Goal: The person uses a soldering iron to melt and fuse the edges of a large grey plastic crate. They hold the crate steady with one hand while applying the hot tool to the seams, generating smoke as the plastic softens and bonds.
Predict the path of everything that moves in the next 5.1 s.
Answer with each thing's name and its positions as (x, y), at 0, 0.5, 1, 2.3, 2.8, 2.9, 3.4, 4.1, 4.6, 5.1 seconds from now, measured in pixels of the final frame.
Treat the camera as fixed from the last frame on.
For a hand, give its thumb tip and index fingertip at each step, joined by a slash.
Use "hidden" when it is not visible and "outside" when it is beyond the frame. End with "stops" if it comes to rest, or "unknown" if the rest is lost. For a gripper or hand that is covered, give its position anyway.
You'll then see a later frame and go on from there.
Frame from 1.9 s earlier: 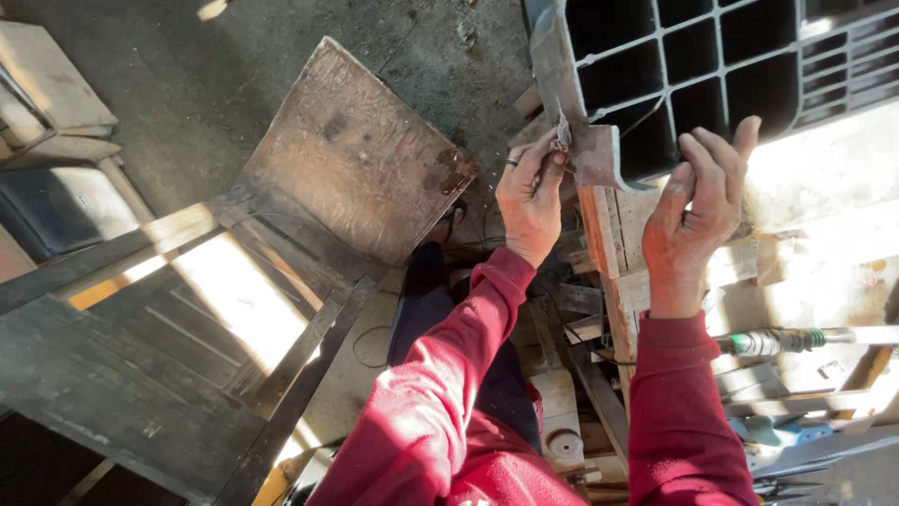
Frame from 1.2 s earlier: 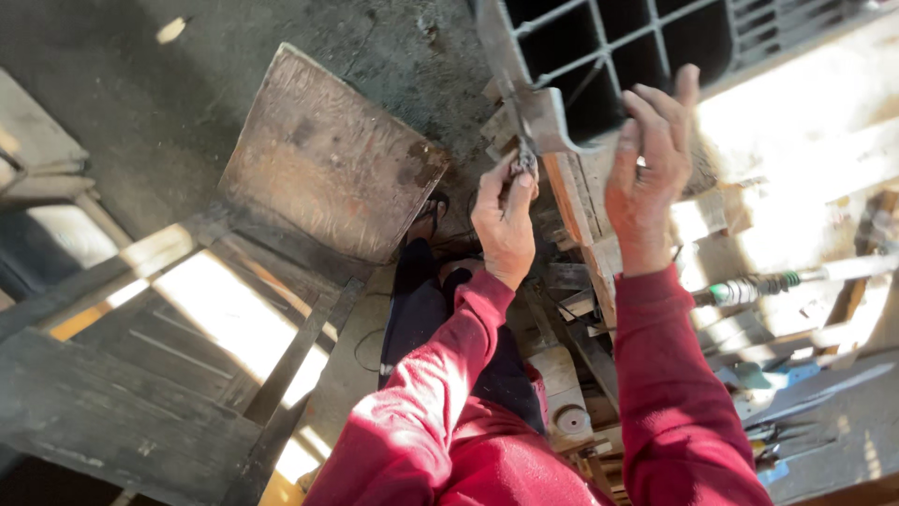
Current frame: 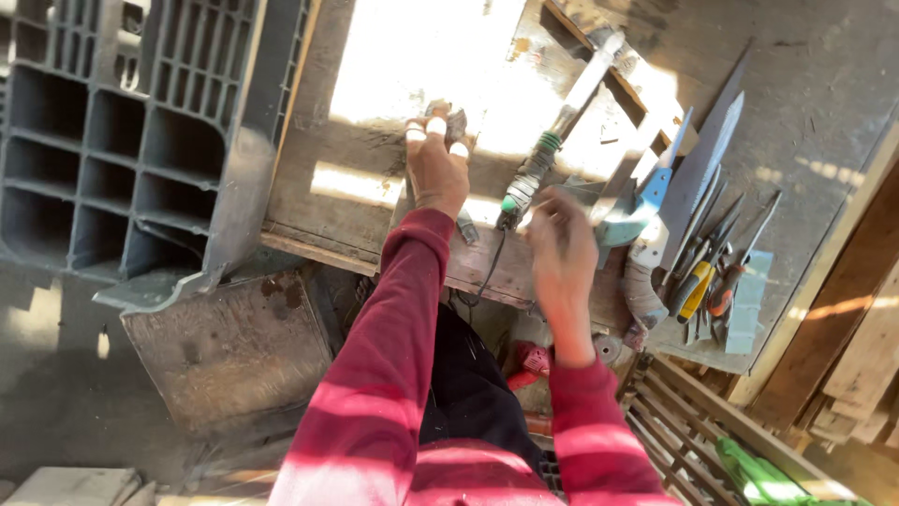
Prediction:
soldering iron with green handle: (552, 138) (568, 137) (415, 277) (270, 335) (269, 333) (267, 333) (303, 355) (269, 362) stops
left hand: (460, 144)/(444, 115) (497, 212)/(489, 187) (196, 303)/(151, 264) (167, 289)/(158, 282) (173, 288)/(161, 282) (175, 288)/(163, 282) (155, 297)/(159, 263) (178, 295)/(178, 276) stops
right hand: (538, 218)/(547, 195) (531, 147)/(573, 154) (384, 317)/(395, 286) (296, 393)/(298, 331) (293, 390)/(295, 330) (291, 388)/(292, 329) (311, 403)/(312, 370) (281, 422)/(278, 385) (277, 423)/(278, 384) (271, 421)/(276, 382)

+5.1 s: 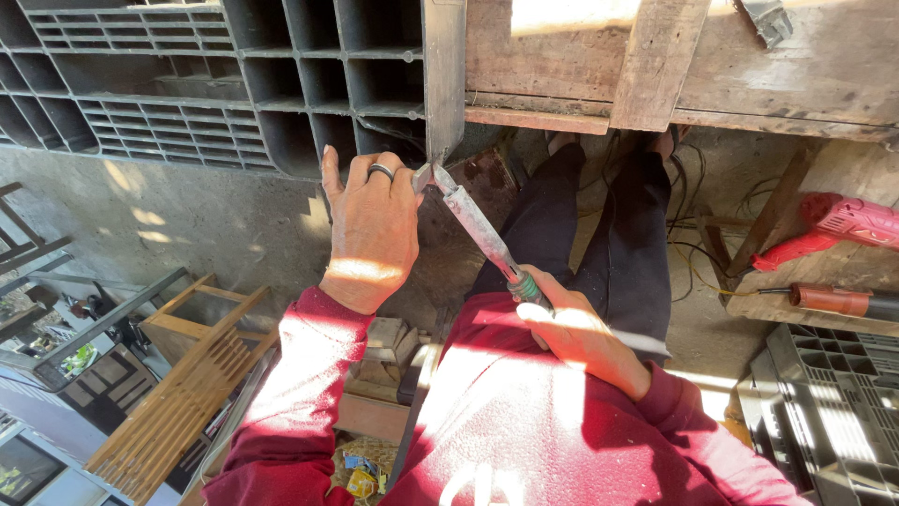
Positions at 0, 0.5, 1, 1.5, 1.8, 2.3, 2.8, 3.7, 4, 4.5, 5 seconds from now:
soldering iron with green handle: (500, 256) (504, 253) (501, 257) (504, 257) (504, 255) (519, 229) (539, 190) (531, 162) (529, 152) (528, 148) (516, 157)
left hand: (419, 198)/(411, 180) (419, 198)/(412, 179) (415, 198)/(410, 181) (404, 198)/(404, 177) (403, 197)/(404, 178) (402, 200)/(403, 184) (393, 196)/(389, 171) (402, 203)/(399, 182) (404, 207)/(402, 183) (405, 204)/(402, 181) (325, 208)/(303, 177)
right hand: (521, 316)/(514, 275) (525, 306)/(514, 270) (524, 314)/(513, 275) (521, 312)/(514, 276) (521, 307)/(514, 275) (537, 277)/(529, 254) (579, 241)/(566, 187) (543, 200)/(539, 173) (541, 187)/(537, 155) (541, 178)/(538, 146) (532, 192)/(532, 168)

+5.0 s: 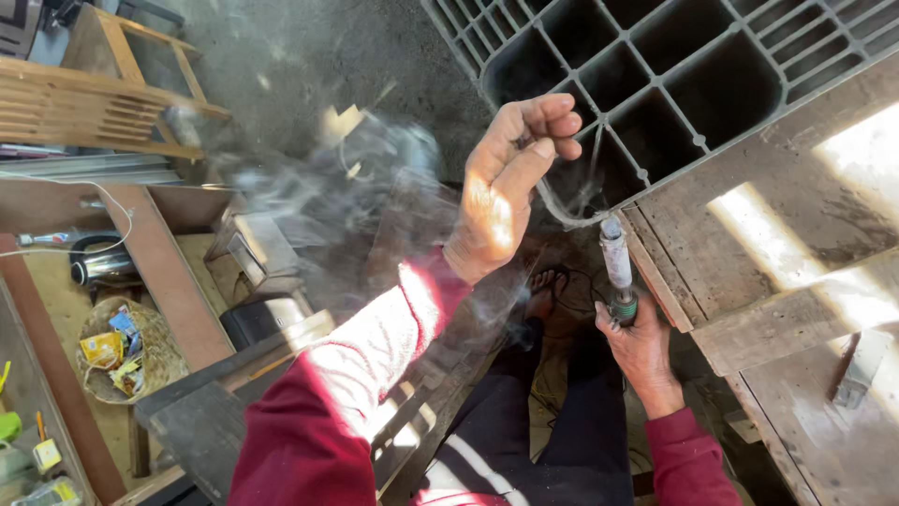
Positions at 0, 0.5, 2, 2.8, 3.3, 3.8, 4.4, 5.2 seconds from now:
soldering iron with green handle: (620, 274) (627, 276) (609, 269) (617, 268) (614, 269) (613, 270) (610, 276) (604, 284)
left hand: (543, 145)/(567, 103) (551, 157)/(571, 118) (605, 240)/(629, 196) (599, 216)/(604, 212) (599, 222)/(604, 212) (603, 219)/(608, 209) stops
right hand: (598, 309)/(618, 295) (606, 308)/(627, 294) (596, 295)/(628, 275) (601, 297)/(631, 278) (599, 298)/(628, 282) (598, 296)/(628, 281) (594, 303)/(621, 290) (582, 314)/(607, 302)

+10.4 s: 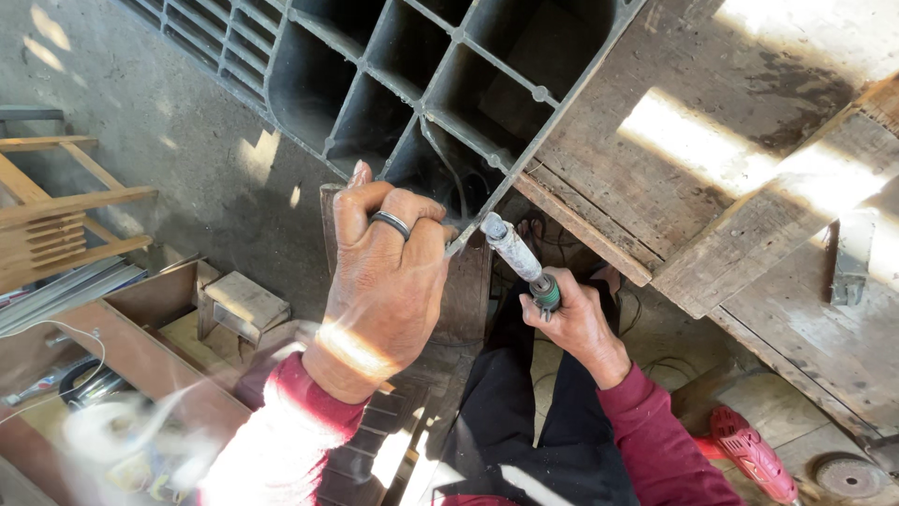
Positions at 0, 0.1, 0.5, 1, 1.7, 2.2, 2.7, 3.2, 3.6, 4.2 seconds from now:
left hand: (441, 248)/(441, 242) (442, 248)/(440, 246) (445, 242)/(440, 248) (444, 243)/(446, 241) (446, 248)/(446, 239) (449, 252)/(445, 241) (451, 249)/(449, 236) (450, 249)/(447, 235) (458, 242)/(450, 232) (456, 244)/(454, 229)
right hand: (522, 300)/(538, 277) (523, 297)/(541, 274) (532, 288)/(553, 264) (526, 285)/(546, 259) (526, 281)/(546, 258) (519, 287)/(540, 265) (521, 282)/(542, 262) (528, 301)/(545, 277) (521, 314)/(535, 291) (526, 309)/(541, 286)

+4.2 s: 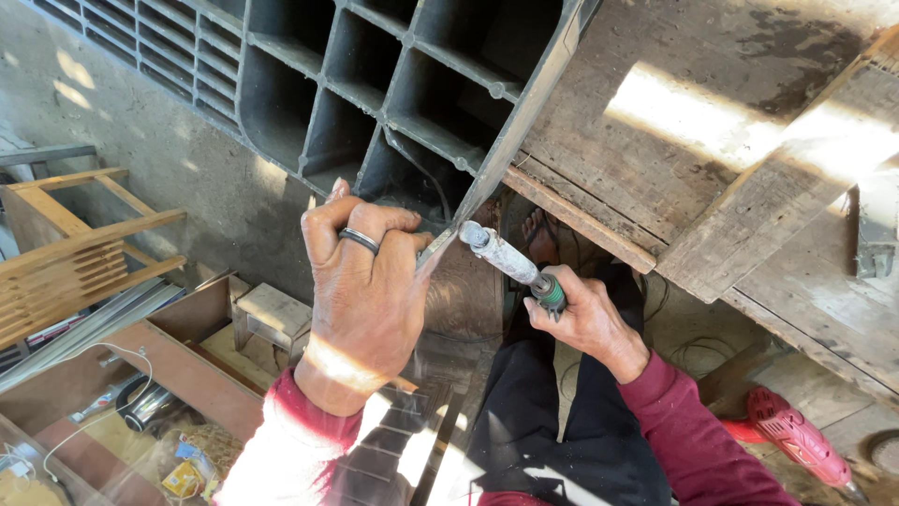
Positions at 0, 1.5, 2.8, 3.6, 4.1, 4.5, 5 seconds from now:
soldering iron with green handle: (520, 270) (534, 256) (530, 257) (507, 285) (494, 294) (497, 296) (496, 302)
left hand: (431, 255)/(424, 243) (433, 259)/(426, 247) (430, 259)/(422, 247) (443, 261)/(434, 246) (449, 262)/(445, 242) stops
right hand: (529, 304)/(541, 279) (536, 292)/(557, 265) (537, 282)/(556, 264) (499, 333)/(519, 320) (485, 346)/(504, 334) (492, 350)/(508, 338) (492, 357)/(508, 338)

